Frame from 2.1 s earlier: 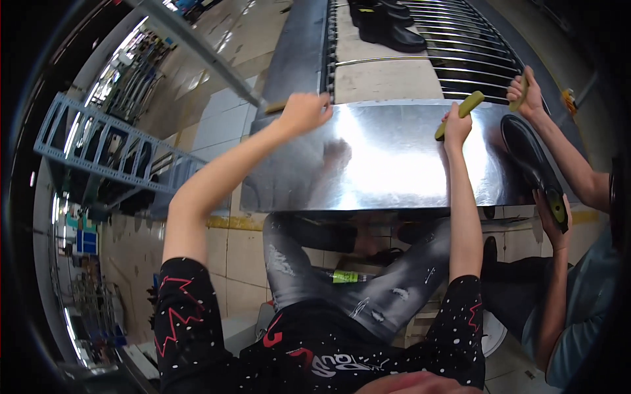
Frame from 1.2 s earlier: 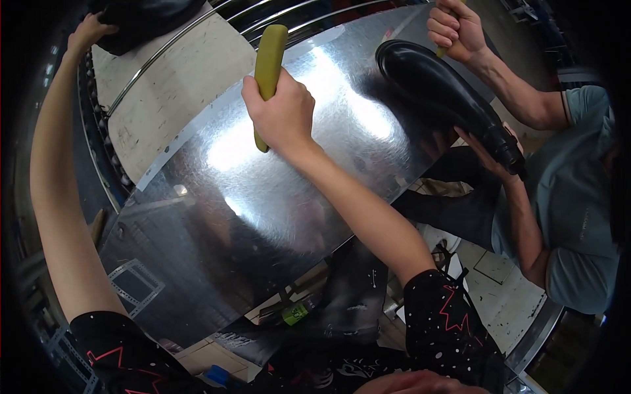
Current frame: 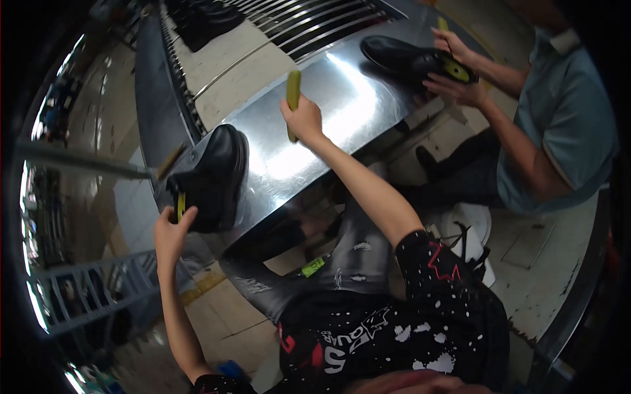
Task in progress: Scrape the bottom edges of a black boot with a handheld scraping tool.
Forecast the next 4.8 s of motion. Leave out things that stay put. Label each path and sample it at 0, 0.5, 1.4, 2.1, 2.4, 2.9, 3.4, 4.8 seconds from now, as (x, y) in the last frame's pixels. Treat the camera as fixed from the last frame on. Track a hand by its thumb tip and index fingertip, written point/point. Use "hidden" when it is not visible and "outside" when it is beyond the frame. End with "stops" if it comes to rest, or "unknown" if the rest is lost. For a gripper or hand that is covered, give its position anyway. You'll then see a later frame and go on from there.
black ankle boot on green last: (210, 182) (206, 200) (235, 200) (231, 205) (234, 210) (231, 212) (231, 217) (233, 219)
yellow-green scraping tool: (293, 103) (304, 113) (324, 115) (291, 176) (289, 169) (282, 178) (286, 180) (290, 183)
left hand: (195, 210)/(182, 214) (158, 175)/(182, 158) (197, 178)/(225, 167) (211, 188)/(217, 178) (196, 206)/(208, 191) (230, 226)/(225, 188) (221, 213)/(220, 192) (221, 213)/(219, 194)
right hand: (283, 97)/(289, 101) (290, 110)/(299, 111) (310, 110)/(310, 112) (282, 158)/(280, 169) (297, 145)/(283, 155) (278, 151)/(280, 158) (281, 144)/(288, 160) (281, 152)/(287, 164)

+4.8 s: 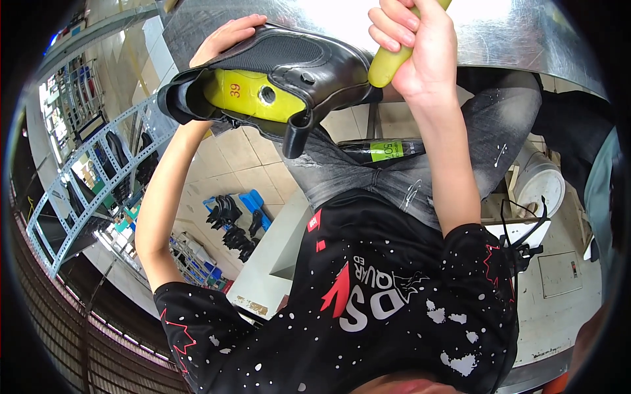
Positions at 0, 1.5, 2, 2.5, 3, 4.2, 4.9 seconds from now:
black ankle boot on green last: (276, 81) (273, 87) (273, 107) (272, 104) hidden (292, 30) (295, 32)
yellow-green scraping tool: (406, 39) (409, 42) (415, 35) (413, 40) (409, 40) (404, 0) (396, 21)
left hand: (258, 61)/(256, 31) (257, 67)/(251, 33) (251, 74)/(246, 33) (253, 71)/(250, 31) unknown
right hand: outside/(411, 6) outside/(418, 9) outside/(433, 12) outside/(418, 8) outside/(436, 15) outside outside/(393, 7)

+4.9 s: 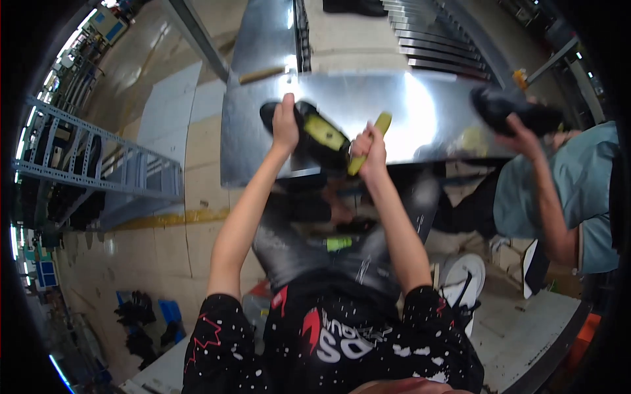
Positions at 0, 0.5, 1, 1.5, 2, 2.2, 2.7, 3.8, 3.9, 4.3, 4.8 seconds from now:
black ankle boot on green last: (314, 136) (323, 132) (321, 133) (316, 130) (319, 147) (313, 153) (318, 156) (306, 160) (305, 158) (303, 156) (299, 160)
yellow-green scraping tool: (369, 144) (380, 144) (377, 151) (372, 138) (377, 151) (378, 162) (381, 167) (381, 138) (380, 136) (372, 129) (364, 110)
left hand: (284, 95)/(297, 104) (284, 88)/(305, 99) (279, 87)/(303, 93) (274, 90)/(292, 92) (289, 90)/(323, 119) (270, 101)/(305, 124) (283, 95)/(317, 120) (272, 110)/(305, 132) (270, 110)/(305, 133) (262, 118)/(292, 140) (257, 127)/(280, 146)
right hand: (368, 122)/(370, 135) (384, 120)/(381, 131) (385, 127)/(378, 139) (373, 115)/(371, 127) (388, 138)/(376, 139) (378, 141)/(375, 140) (382, 143)/(375, 140) (390, 113)/(383, 130) (384, 110)/(379, 128) (376, 102)/(370, 120) (366, 84)/(363, 99)

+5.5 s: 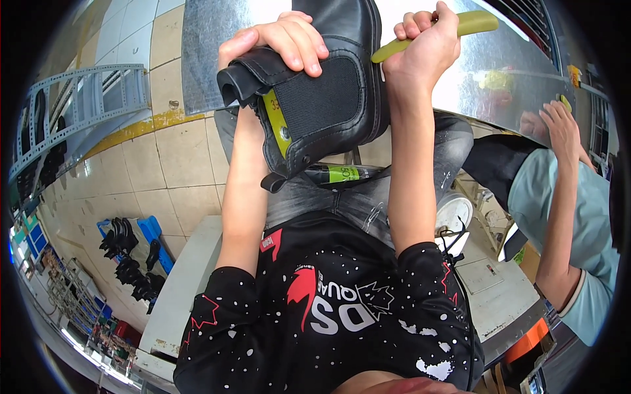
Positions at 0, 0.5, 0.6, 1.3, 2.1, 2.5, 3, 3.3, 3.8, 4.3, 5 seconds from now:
black ankle boot on green last: (325, 94) (326, 87) (326, 87) (324, 72) (324, 64) (336, 70) (356, 62) (334, 53) (326, 44) (329, 34) (355, 49)
yellow-green scraping tool: (434, 35) (438, 19) (438, 17) outside outside (435, 25) (443, 112) (431, 95) (442, 66) (439, 55) (440, 56)
left hand: (244, 38)/(295, 68) (259, 33)/(300, 72) (259, 34)/(299, 72) (261, 38)/(300, 76) (269, 35)/(314, 70) (272, 41)/(313, 76) (315, 17)/(324, 19) (310, 78)/(300, 43) (305, 80)/(291, 55) (311, 71)/(297, 61) (351, 62)/(328, 45)
right hand: (449, 6)/(437, 23) outside/(439, 5) outside/(439, 4) outside outside (452, 6)/(442, 12) (456, 89)/(446, 96) (446, 69)/(434, 77) (458, 44)/(449, 58) (461, 35)/(446, 41) (453, 29)/(438, 33)

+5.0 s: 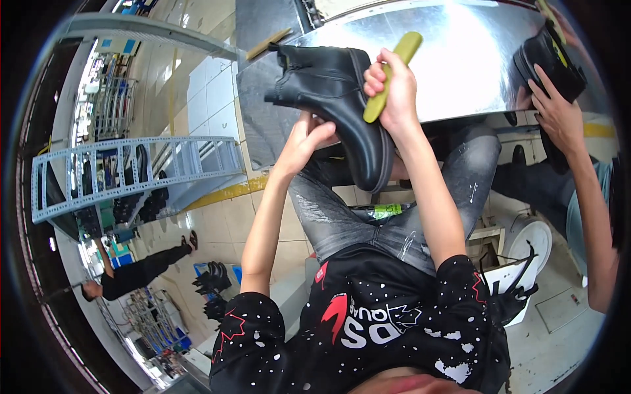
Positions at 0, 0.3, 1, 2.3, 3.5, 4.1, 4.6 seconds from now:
yellow-green scraping tool: (391, 77) (397, 75) (404, 69) (385, 53) (384, 39) (381, 32) (384, 23)
left hand: (330, 115)/(328, 107) (272, 62)/(304, 43) (276, 49)/(301, 50) (270, 57)/(295, 58) (267, 59)/(296, 57) (269, 59)/(297, 57) (273, 56)/(301, 56)
right hand: (384, 49)/(379, 61) (383, 48)/(382, 59) (390, 43)/(393, 62) (374, 26)/(373, 49) (370, 14)/(373, 29) (368, 9)/(369, 25) (370, 2)/(374, 15)

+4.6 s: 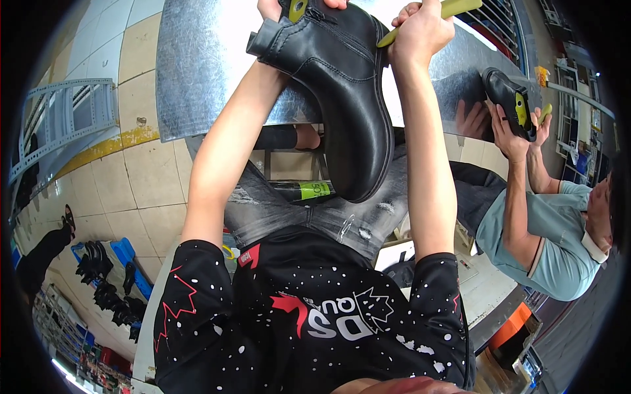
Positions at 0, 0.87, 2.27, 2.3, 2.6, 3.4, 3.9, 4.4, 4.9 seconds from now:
black ankle boot on green last: (340, 81) (339, 82) (331, 81) (332, 80) (333, 77) (311, 71) (322, 73) (342, 81) (342, 88)
yellow-green scraping tool: (428, 20) (423, 6) (414, 6) (416, 7) (401, 8) (384, 28) (385, 40) (404, 81) (414, 121)
right hand: outside/(426, 6) outside outside outside outside outside/(396, 8) outside/(395, 13) (432, 43)/(417, 63) (435, 89)/(421, 112)

